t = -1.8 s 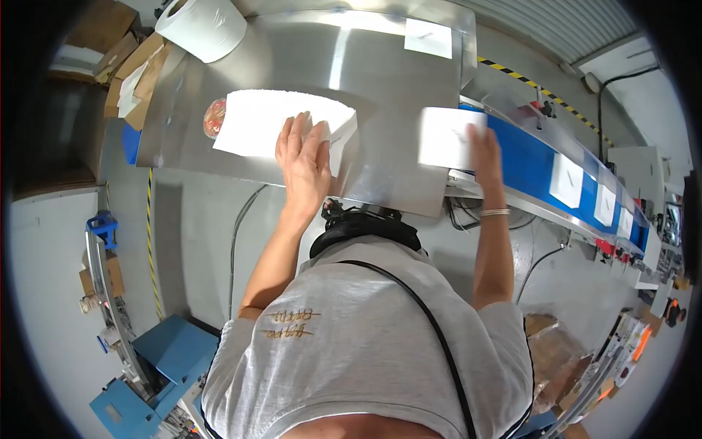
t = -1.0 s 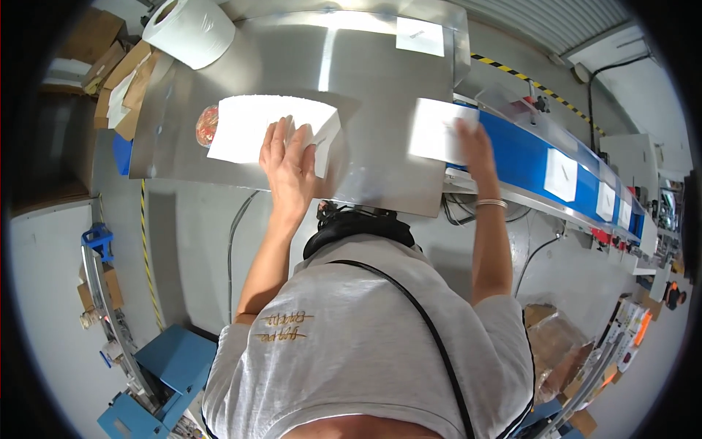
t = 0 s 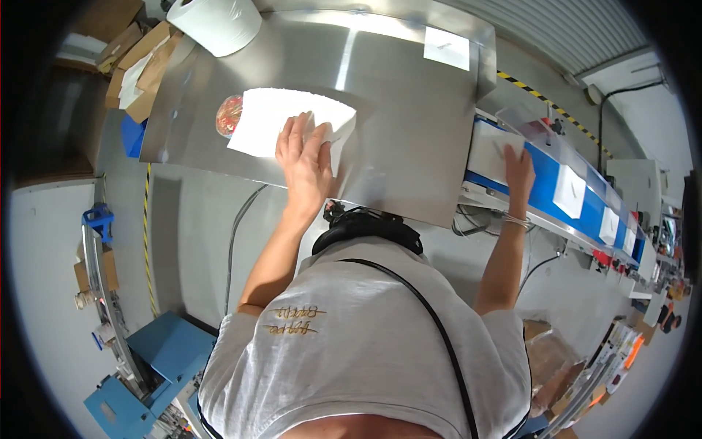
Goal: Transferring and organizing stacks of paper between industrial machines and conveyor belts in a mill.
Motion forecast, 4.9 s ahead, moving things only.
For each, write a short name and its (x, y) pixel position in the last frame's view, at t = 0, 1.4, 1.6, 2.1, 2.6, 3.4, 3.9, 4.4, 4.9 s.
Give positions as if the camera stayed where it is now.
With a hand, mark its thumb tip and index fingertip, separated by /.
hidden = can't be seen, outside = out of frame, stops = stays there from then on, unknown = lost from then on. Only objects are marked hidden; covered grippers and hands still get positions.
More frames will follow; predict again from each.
white napkin bundle: (494, 151) (600, 213) (600, 213) (600, 213) (600, 213) hidden hidden hidden hidden
white napkin bundle: hidden (335, 118) (390, 129) (598, 203) (598, 203) (598, 203) (598, 203) (598, 203) hidden
white napkin bundle: hidden hidden hidden (290, 114) (438, 132) (578, 191) stops
white napkin bundle: hidden hidden hidden hidden hidden (331, 122) (644, 248) stops
white napkin bundle: hidden hidden hidden hidden hidden hidden (263, 108) (419, 123) (644, 250)
left hand: (324, 147)/(325, 127) (322, 147)/(327, 132) (302, 141)/(292, 118) (302, 145)/(307, 129) (288, 139)/(285, 119) (280, 133)/(273, 112) (282, 138)/(285, 125) (268, 133)/(264, 115) (274, 137)/(279, 125)
right hand: (506, 148)/(518, 150) (354, 140)/(352, 112) (411, 124)/(411, 116) (402, 133)/(411, 105) (477, 132)/(467, 127) (369, 122)/(371, 112) (429, 128)/(447, 105) (456, 133)/(455, 122) (339, 127)/(340, 98)

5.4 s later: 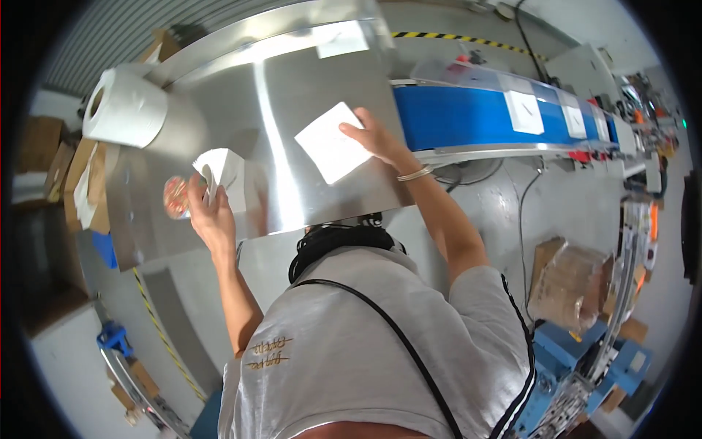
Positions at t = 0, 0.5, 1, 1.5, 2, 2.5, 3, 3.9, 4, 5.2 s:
white napkin bundle: (333, 143) (494, 109) (637, 151) (637, 151) (637, 151) (637, 151) hidden hidden hidden hidden
white napkin bundle: (233, 172) (377, 152) (382, 151) (511, 113) (560, 119) (560, 119) hidden hidden hidden hidden
white napkin bundle: (212, 166) (335, 143) (337, 138) (344, 146) (422, 139) (517, 114) hidden hidden hidden hidden
left hand: (220, 192)/(198, 175) (335, 173)/(336, 153) (339, 174)/(330, 150) (327, 166)/(324, 149) (379, 151)/(371, 125) (356, 173)/(348, 157) (361, 177)/(364, 166) (387, 210)/(399, 193) (392, 263)/(405, 254) outside
right hand: (341, 127)/(345, 122) (490, 105)/(507, 99) (373, 155)/(366, 137) (510, 106)/(526, 101) (436, 122)/(436, 119) (536, 120)/(547, 122) (387, 241)/(386, 242) (319, 334)/(324, 332) (311, 340)/(314, 338) (342, 397)/(344, 396)

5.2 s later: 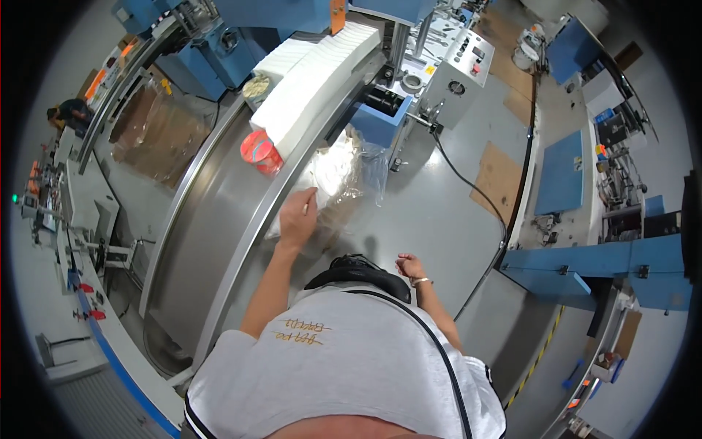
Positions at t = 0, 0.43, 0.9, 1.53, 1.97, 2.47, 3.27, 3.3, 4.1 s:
red can: (261, 151) (261, 151) (258, 152) (256, 156) (257, 158) (255, 169) stops
left hand: (310, 198)/(311, 190) (251, 169)/(242, 158) (274, 174)/(241, 154) (281, 170)/(245, 158) (279, 174)/(241, 166) (386, 176)/(367, 172) (451, 157)/(440, 165) (448, 158)/(437, 165) (449, 199)/(437, 203)
right hand: (396, 261)/(397, 256) (375, 200)/(373, 199) (337, 135)/(335, 133) (299, 165)/(294, 163) (326, 171)/(320, 165) (466, 215)/(467, 208) (493, 195)/(492, 196) (493, 193)/(493, 194) (502, 181)/(500, 181)

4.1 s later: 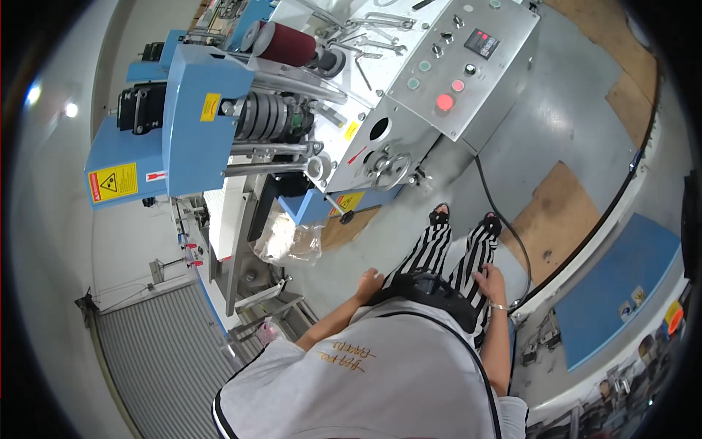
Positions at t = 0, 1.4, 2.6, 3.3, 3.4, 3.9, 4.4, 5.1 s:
left hand: (381, 276)/(376, 272) (396, 271)/(393, 273) (336, 301)/(339, 300) (250, 278)/(252, 276) (237, 272)/(238, 270) (229, 255)/(227, 252) stops
right hand: (474, 275)/(483, 268) (507, 262)/(507, 264) (404, 244)/(404, 239) (366, 245)/(363, 242) (364, 246)/(361, 243) (349, 258)/(353, 257) (368, 261)/(372, 257) (331, 271)/(335, 271)

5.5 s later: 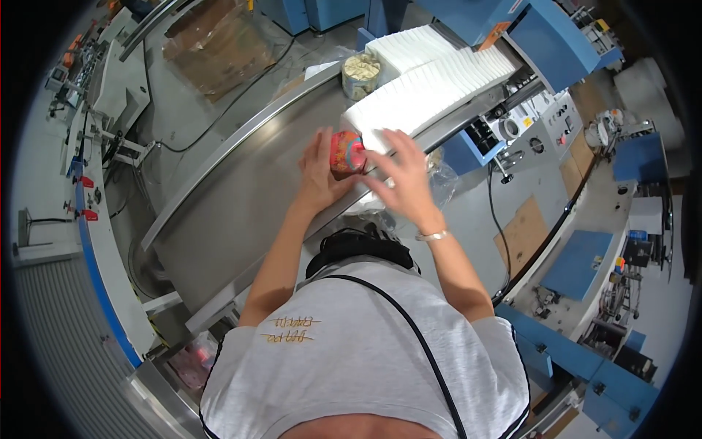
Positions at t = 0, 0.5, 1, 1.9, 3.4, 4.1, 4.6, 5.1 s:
red can: (347, 154) (303, 150) (270, 142) stops
long stack of white napkins: (417, 101) (408, 100) (403, 105) (397, 108) (396, 107) (391, 112) (390, 112) (289, 178)
left hand: (351, 175)/(326, 133) (315, 160)/(284, 134) (371, 171)/(353, 146) (364, 164)/(323, 145) (363, 162)/(323, 144) (339, 145)/(336, 144) (361, 133)/(339, 125) (253, 223)/(245, 219)
right hand: (371, 179)/(373, 156) (360, 169)/(351, 148) (372, 168)/(372, 145) (470, 110)/(475, 102) (479, 99)/(484, 83) (463, 78)/(469, 87) (448, 99)/(451, 85) (346, 148)/(342, 122)

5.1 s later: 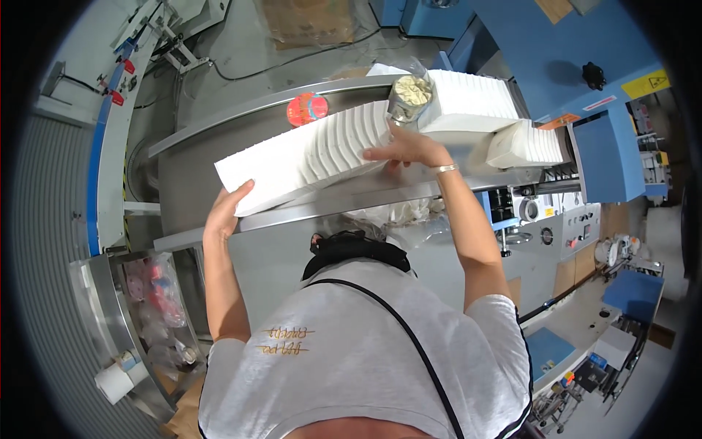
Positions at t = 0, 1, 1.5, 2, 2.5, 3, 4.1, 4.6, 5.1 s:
red can: (307, 110) (306, 108) (444, 93) (467, 144) (474, 145) (474, 145) hidden hidden hidden
long stack of white napkins: (307, 157) (319, 151) (325, 148) (326, 149) (303, 157) (279, 161) (112, 315) (114, 321) (109, 313)
left hand: (254, 181)/(250, 173) (265, 180)/(253, 163) (260, 181)/(245, 163) (260, 179)/(246, 164) (250, 179)/(240, 165) (237, 175)/(239, 162) (116, 340)/(121, 333) (116, 329)/(131, 321) (98, 268)/(112, 261)
right hand: (371, 156)/(380, 130) (313, 115)/(332, 88) (427, 103)/(472, 86) (460, 125)/(481, 130) (376, 119)/(393, 142) (322, 151)/(332, 133) (98, 293)/(101, 286) (99, 316)/(97, 308) (119, 346)/(121, 356)

